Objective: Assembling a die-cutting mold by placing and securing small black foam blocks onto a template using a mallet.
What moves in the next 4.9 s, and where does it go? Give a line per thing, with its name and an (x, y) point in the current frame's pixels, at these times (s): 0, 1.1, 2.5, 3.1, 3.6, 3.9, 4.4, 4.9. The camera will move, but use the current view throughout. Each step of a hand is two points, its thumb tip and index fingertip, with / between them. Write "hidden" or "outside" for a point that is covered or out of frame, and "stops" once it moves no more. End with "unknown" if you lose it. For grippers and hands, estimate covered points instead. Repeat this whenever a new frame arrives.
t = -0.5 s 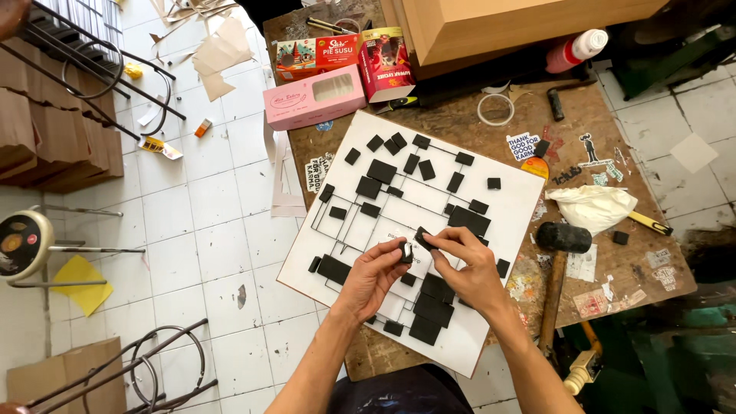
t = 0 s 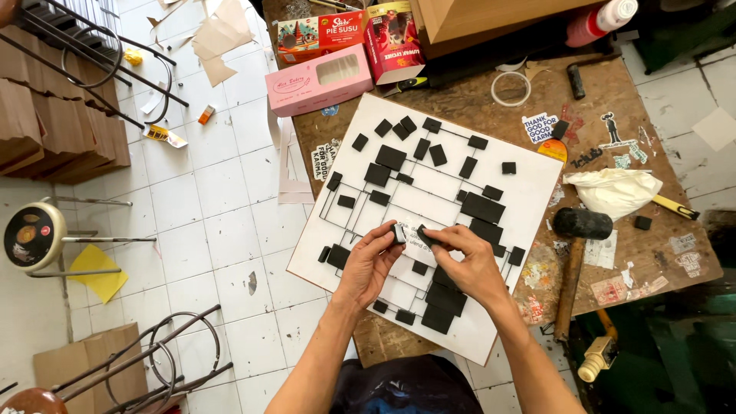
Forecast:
white die-cutting template board: (425, 224) (439, 218) stops
black rubber mallet with wooden handle: (575, 258) (575, 258) (584, 255) (364, 254) (362, 249) (357, 248) (360, 253) (538, 244)
small black foam block: (399, 233) (324, 237) (339, 243) stops
oblong black foam block: (425, 236) (444, 235) stops
left hand: (390, 235)/(393, 222) (322, 240)/(310, 231) (338, 250)/(330, 240) (337, 250)/(329, 239) (339, 251)/(324, 243) (340, 252)/(323, 243) (341, 256)/(321, 244) (302, 277)/(285, 264)
right hand: (434, 252)/(426, 235) (534, 296)/(545, 300) (581, 306)/(593, 303) (388, 298)/(384, 271) (382, 291)/(371, 268) (377, 288)/(365, 266) (382, 292)/(371, 270) (527, 299)/(535, 276)

